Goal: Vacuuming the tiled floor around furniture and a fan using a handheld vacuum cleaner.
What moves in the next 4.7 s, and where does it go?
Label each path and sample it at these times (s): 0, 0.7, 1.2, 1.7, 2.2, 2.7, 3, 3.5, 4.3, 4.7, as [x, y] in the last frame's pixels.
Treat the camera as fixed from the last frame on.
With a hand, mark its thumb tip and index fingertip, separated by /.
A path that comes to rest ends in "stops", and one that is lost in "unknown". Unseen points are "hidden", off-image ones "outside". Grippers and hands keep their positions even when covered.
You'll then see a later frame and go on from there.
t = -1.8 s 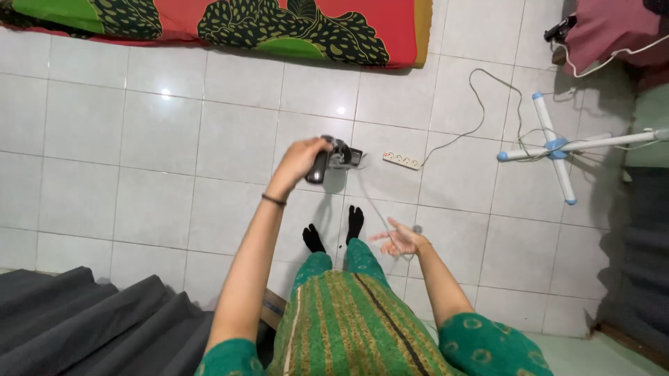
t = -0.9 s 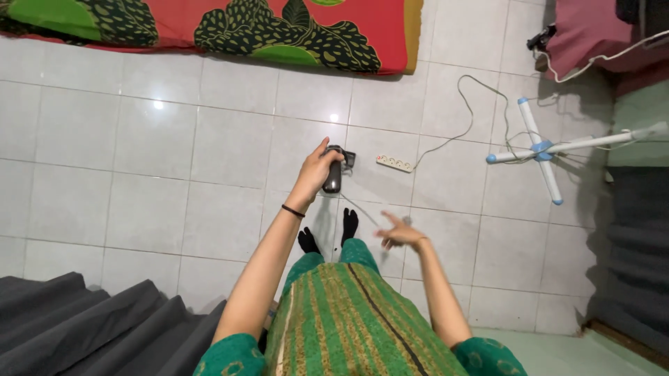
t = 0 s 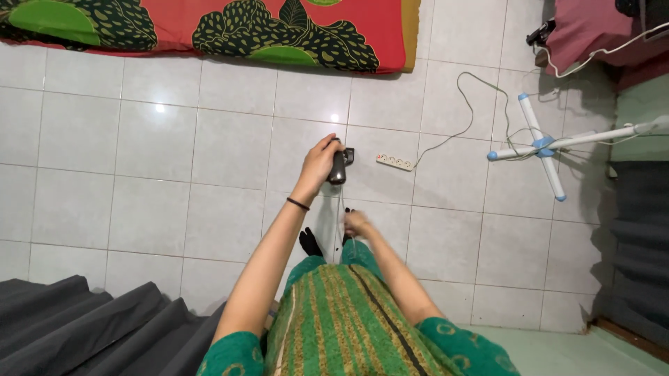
grey vacuum power cord with plug: [343, 212] [350, 187] [356, 199] [353, 203] [351, 186] [357, 185] [353, 188] [350, 209] [362, 188] [352, 191]
left hand: [345, 145]/[338, 134] [337, 176]/[332, 160] [354, 163]/[349, 148] [338, 166]/[334, 152] [347, 174]/[342, 158] [351, 179]/[347, 166] [345, 178]/[341, 163] [361, 166]/[357, 153] [342, 156]/[340, 144] [334, 161]/[332, 148]
right hand: [339, 226]/[341, 229] [342, 184]/[337, 171] [314, 216]/[314, 220] [395, 226]/[400, 219] [354, 170]/[345, 162] [363, 185]/[356, 185] [346, 206]/[350, 206] [338, 213]/[339, 208] [336, 172]/[335, 167] [354, 178]/[352, 169]

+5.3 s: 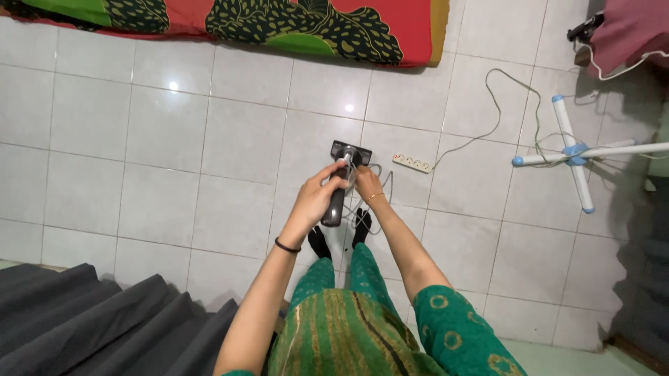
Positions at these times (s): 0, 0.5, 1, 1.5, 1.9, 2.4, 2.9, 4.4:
black stick vacuum cleaner: [343, 178] [343, 179] [334, 175] [323, 181] [309, 187] [316, 183] [313, 177] [274, 162]
grey vacuum power cord with plug: [368, 196] [370, 191] [365, 192] [364, 211] [370, 208] [372, 205] [368, 200] [353, 198]
left hand: [351, 183]/[349, 163] [348, 210]/[348, 186] [341, 192]/[342, 170] [329, 193]/[330, 172] [303, 199]/[306, 181] [313, 208]/[317, 187] [295, 221]/[299, 198] [242, 247]/[234, 227]
right hand: [355, 177]/[355, 175] [359, 179]/[355, 180] [350, 223]/[347, 209] [329, 240]/[331, 232] [427, 208]/[422, 213] [333, 189]/[345, 173] [355, 166]/[354, 176] [382, 198]/[378, 196]

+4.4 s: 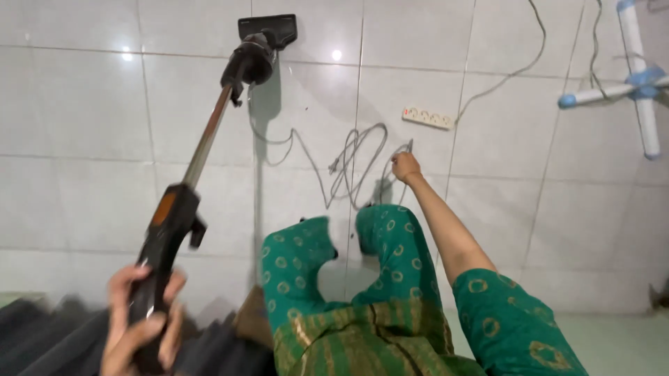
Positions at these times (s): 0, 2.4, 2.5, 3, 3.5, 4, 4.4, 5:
black stick vacuum cleaner: [209, 136] [311, 113] [312, 113] [292, 85] [299, 122] [242, 5] outside [299, 95]
grey vacuum power cord with plug: [358, 167] [352, 135] [353, 136] [404, 159] stops
right hand: [396, 163]/[390, 160] [405, 103]/[408, 101] [406, 104]/[409, 101] [327, 139]/[320, 159] [348, 250]/[357, 259] [297, 186]/[308, 187] [179, 79]/[226, 87] unknown

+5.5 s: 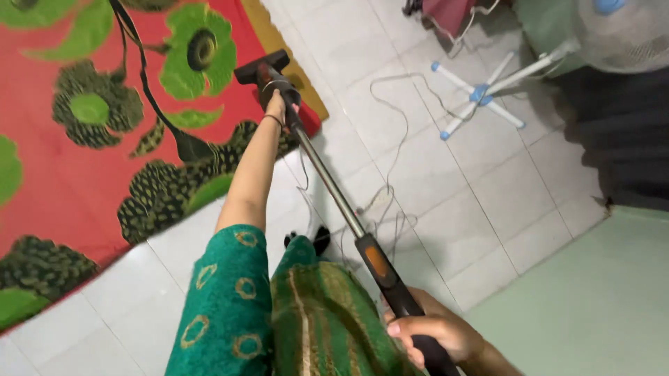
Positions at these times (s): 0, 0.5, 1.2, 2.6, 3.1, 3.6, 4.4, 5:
black stick vacuum cleaner: [319, 167] [299, 45] outside outside outside outside outside outside
left hand: [274, 86]/[288, 99] outside/[275, 7] outside outside outside outside outside outside
right hand: [387, 332]/[391, 319] [353, 132]/[351, 136] outside unknown

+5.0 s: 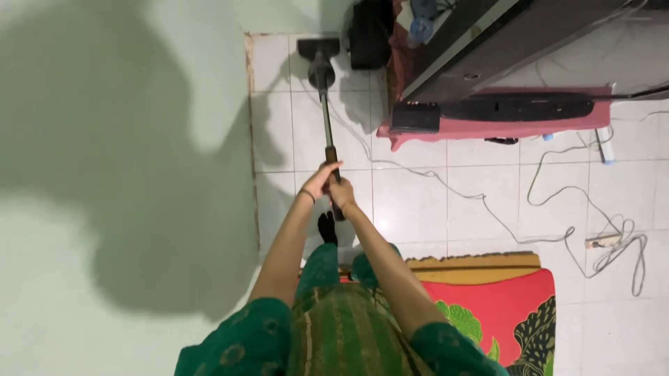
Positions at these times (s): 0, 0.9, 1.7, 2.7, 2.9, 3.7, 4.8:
black stick vacuum cleaner: [326, 120] [358, 232] [322, 172] [259, 105] [259, 106] [288, 194] [273, 197]
left hand: [350, 161]/[343, 170] [413, 282]/[395, 274] [363, 208]/[347, 206] [278, 155]/[276, 144] [276, 156]/[274, 144] [318, 239]/[312, 226] [298, 238]/[293, 230]
right hand: [327, 174]/[326, 187] [388, 289]/[387, 289] [349, 224]/[349, 235] [255, 158]/[256, 170] [253, 158]/[254, 172] [306, 245]/[309, 257] [287, 250]/[284, 262]

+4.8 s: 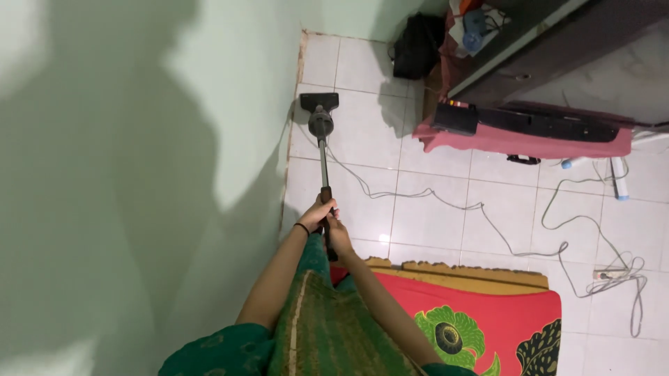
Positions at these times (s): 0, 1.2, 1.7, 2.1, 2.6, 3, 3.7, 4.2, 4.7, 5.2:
black stick vacuum cleaner: [323, 162] [319, 78] [336, 130] [359, 194] [373, 228] [383, 188] [400, 129] [424, 165] [449, 247] [444, 297]
left hand: [340, 204]/[333, 199] [333, 118]/[326, 117] [346, 172]/[337, 166] [368, 238]/[357, 226] [380, 271]/[370, 259] [388, 230]/[377, 219] [403, 168]/[394, 163] [435, 204]/[419, 196] [475, 286]/[453, 277] [491, 353]/[466, 336]
right hand: [329, 213]/[322, 225] [318, 121]/[313, 136] [336, 183]/[330, 196] [356, 249]/[347, 260] [369, 286]/[357, 296] [377, 238]/[366, 247] [397, 171]/[384, 183] [431, 216]/[418, 227] [475, 306]/[464, 319] [485, 372]/outside

